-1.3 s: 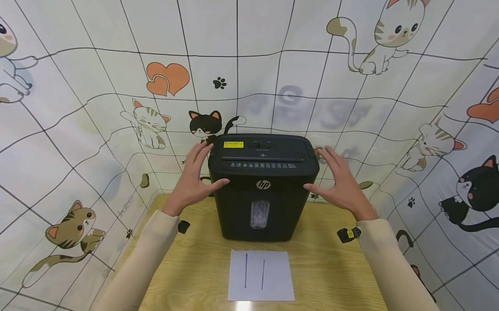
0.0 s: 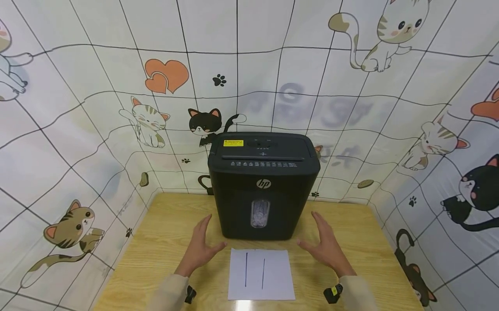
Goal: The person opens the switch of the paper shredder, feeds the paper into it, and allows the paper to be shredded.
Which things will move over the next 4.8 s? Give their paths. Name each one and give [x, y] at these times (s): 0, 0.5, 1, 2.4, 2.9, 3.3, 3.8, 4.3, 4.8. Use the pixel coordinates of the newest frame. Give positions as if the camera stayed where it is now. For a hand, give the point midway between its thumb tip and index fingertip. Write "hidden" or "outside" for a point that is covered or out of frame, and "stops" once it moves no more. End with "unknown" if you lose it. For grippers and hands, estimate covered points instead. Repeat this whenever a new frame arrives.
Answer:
white paper sheet with two blue lines: [261, 274] [261, 274] [261, 274] [262, 277] [262, 268] [264, 261] [265, 250] [264, 236] [264, 222]
left hand: [221, 229] [236, 250] [242, 260] [242, 263] [240, 255] [237, 249] [239, 238] [237, 224] [235, 211]
right hand: [308, 226] [291, 246] [283, 259] [287, 262] [290, 255] [292, 249] [296, 239] [297, 227] [300, 214]

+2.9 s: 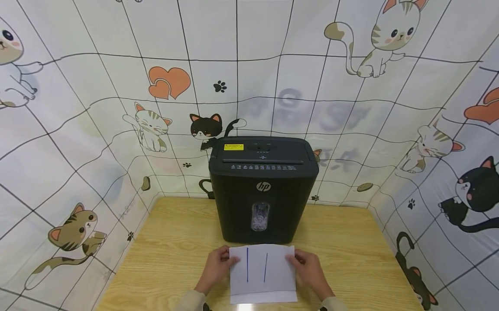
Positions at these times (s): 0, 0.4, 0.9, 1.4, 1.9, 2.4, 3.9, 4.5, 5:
white paper sheet with two blue lines: [262, 270] [264, 262] [265, 251] [263, 237] [263, 223] [266, 206] [269, 144] [267, 135] [266, 139]
left hand: [241, 258] [238, 251] [239, 241] [237, 226] [235, 213] [235, 196] [235, 131] [235, 122] [236, 126]
right hand: [290, 258] [293, 251] [296, 241] [296, 229] [300, 216] [307, 200] [315, 136] [309, 127] [306, 131]

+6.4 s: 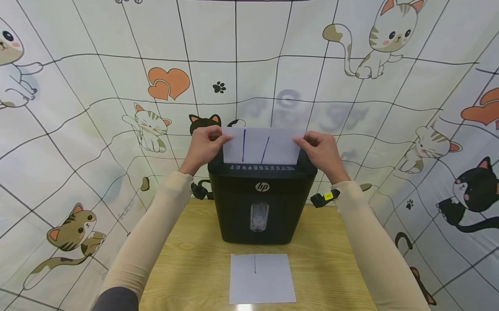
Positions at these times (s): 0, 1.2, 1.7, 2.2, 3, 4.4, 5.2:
white paper sheet with two blue lines: [262, 147] [262, 155] [262, 159] [262, 162] hidden hidden hidden
left hand: [233, 137] [234, 148] [236, 151] [233, 154] [219, 182] [226, 240] [242, 262]
right hand: [299, 142] [297, 154] [296, 155] [300, 161] [315, 185] [301, 237] [280, 263]

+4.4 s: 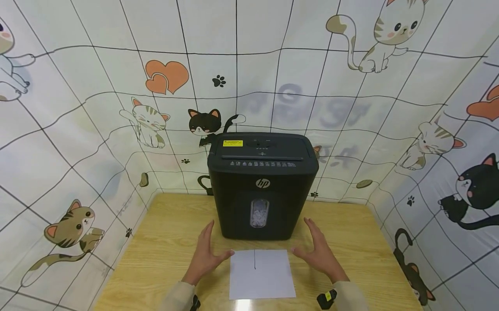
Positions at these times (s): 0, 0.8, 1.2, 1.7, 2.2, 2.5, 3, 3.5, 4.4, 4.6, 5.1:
white paper sheet with one short thin line: [261, 274] [261, 274] [261, 274] [262, 276] [262, 276] [263, 274] [265, 264] [267, 254] [266, 232] [265, 223] [263, 201]
left hand: [226, 236] [241, 259] [242, 262] [242, 267] [240, 266] [239, 263] [242, 253] [241, 244] [237, 221] [235, 215] [229, 194]
right hand: [302, 233] [280, 259] [280, 262] [279, 267] [281, 259] [285, 258] [288, 251] [293, 242] [295, 219] [296, 212] [303, 198]

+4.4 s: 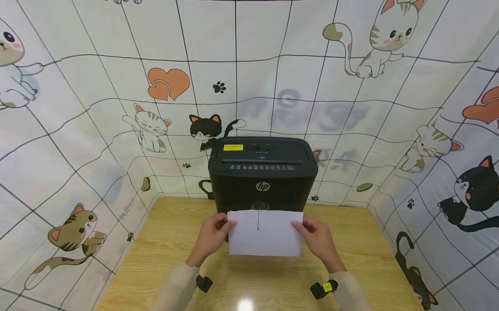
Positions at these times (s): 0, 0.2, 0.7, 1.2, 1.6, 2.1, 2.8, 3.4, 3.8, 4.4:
white paper sheet with one short thin line: [265, 233] [265, 225] [263, 202] [264, 176] [265, 159] [266, 141] [265, 139] [263, 143] stops
left hand: [237, 224] [235, 218] [229, 196] [227, 170] [227, 153] [228, 134] [232, 132] [232, 137] stops
right hand: [295, 222] [296, 215] [302, 200] [305, 174] [308, 156] [308, 136] [301, 131] [303, 142] [302, 145] [299, 145]

